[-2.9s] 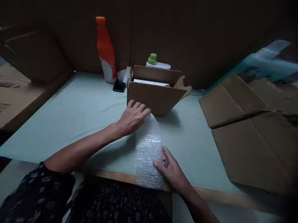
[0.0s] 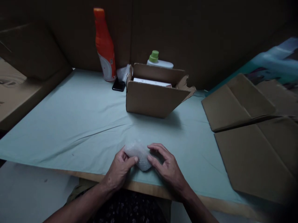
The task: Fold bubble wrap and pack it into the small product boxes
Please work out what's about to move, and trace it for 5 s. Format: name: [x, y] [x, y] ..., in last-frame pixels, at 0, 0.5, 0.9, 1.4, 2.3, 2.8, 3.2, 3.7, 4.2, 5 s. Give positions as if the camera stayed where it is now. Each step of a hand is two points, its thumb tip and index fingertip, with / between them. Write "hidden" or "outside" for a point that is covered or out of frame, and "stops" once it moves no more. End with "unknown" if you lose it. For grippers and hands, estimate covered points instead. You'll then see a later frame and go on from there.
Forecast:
bubble wrap strip: [138, 155] [149, 147] [185, 86] [184, 93] [175, 94] [173, 93] [171, 91] [169, 104] stops
cardboard box with white carton: [155, 92] [155, 92] [157, 92] [158, 92] [157, 91] [155, 89] [155, 89] [147, 92] [159, 108] [137, 110]
left hand: [140, 156]/[138, 148] [141, 137]/[140, 121] [139, 88]/[145, 82] [140, 89]/[145, 84] stops
right hand: [148, 155]/[146, 148] [157, 145]/[152, 140] [190, 73]/[189, 77] [181, 82]/[185, 83] [176, 88]/[173, 89] [171, 84]/[169, 84] [173, 78]/[171, 78] [180, 102]/[188, 90] [177, 119]/[185, 105] [149, 124]/[155, 115]

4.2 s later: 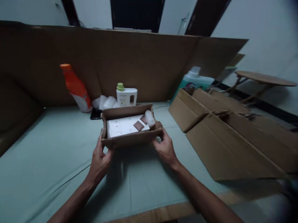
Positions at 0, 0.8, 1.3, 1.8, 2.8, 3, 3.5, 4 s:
cardboard box with white carton: [130, 128] [102, 138] outside outside outside stops
cardboard box with red and pink pouches: [187, 110] [187, 110] [187, 110] [187, 110] [187, 110] [187, 110] [189, 108] [163, 124]
left hand: [111, 141]/[105, 129] [89, 165]/[78, 149] outside outside [62, 172]/[67, 163] [91, 159]/[95, 151] unknown
right hand: [146, 133]/[149, 120] [126, 145]/[131, 134] [45, 132]/[47, 120] outside [96, 158]/[91, 156] [118, 167]/[113, 163] [197, 107]/[197, 100] [176, 134]/[172, 133]

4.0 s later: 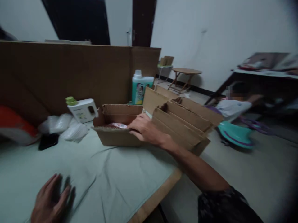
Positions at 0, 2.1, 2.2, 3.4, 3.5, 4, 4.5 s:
cardboard box with red and pink pouches: [120, 126] [111, 129] [113, 128] [102, 133] [102, 133] [110, 131] [90, 151]
bubble wrap strip: hidden [42, 164] [31, 183] [78, 206] [80, 203] [102, 189] [102, 189]
right hand: [129, 131]/[127, 131] [127, 142]/[125, 135] [128, 142]/[126, 136] [111, 169]/[111, 168] [112, 165]/[113, 163] [122, 143]/[124, 136] [117, 153]/[117, 161]

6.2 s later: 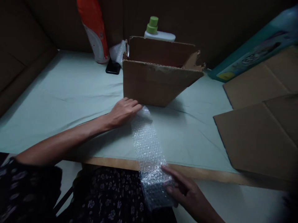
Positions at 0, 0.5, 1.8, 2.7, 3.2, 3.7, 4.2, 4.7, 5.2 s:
cardboard box with red and pink pouches: [157, 73] [157, 73] [157, 73] [157, 73] [157, 73] [159, 74] [159, 67] [165, 75] [130, 90]
bubble wrap strip: [149, 155] [150, 146] [142, 130] [140, 140] [173, 122] [178, 70] [171, 73] [172, 69] [172, 69]
left hand: [136, 109]/[138, 111] [124, 172]/[142, 147] [139, 150]/[142, 139] [136, 138]/[133, 124] [143, 90]/[145, 54] [138, 78]/[143, 80] [135, 76]/[142, 59] [137, 89]/[131, 66] [104, 105]/[99, 93]
right hand: [166, 185]/[159, 168] [175, 173]/[159, 163] [153, 150]/[146, 144] [150, 141]/[146, 132] [183, 124]/[178, 117] [178, 64]/[187, 67] [176, 65]/[169, 64] [175, 91]/[177, 90] [151, 114]/[151, 101]

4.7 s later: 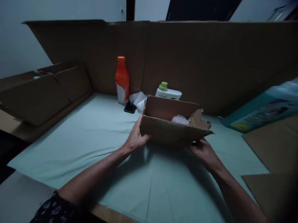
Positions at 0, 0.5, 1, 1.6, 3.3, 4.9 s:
cardboard box with red and pink pouches: [173, 124] [142, 135] [102, 130] [89, 96] [84, 91] [84, 91]
cardboard box with rice cracker bag: [275, 195] [275, 195] [275, 195] hidden outside [199, 158]
left hand: [148, 133]/[144, 114] [118, 145]/[116, 132] [88, 134]/[89, 131] [80, 112]/[82, 110] [114, 144]/[113, 134] [143, 157]/[150, 148]
right hand: [184, 141]/[187, 139] [160, 164]/[161, 149] [126, 165]/[123, 145] [95, 116]/[99, 105] outside [199, 177]/[202, 176]

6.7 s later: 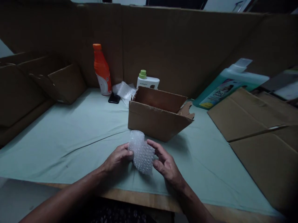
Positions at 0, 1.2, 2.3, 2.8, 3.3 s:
bubble wrap strip: [141, 152] [135, 155] [137, 153] [135, 158] [132, 187]
left hand: [134, 152]/[140, 151] [107, 147]/[108, 147] [105, 152]/[106, 139] [101, 139]/[103, 137] [136, 140]/[144, 131]
right hand: [153, 161]/[147, 141] [165, 162]/[157, 160] [175, 160]/[172, 151] [164, 174]/[163, 156] outside

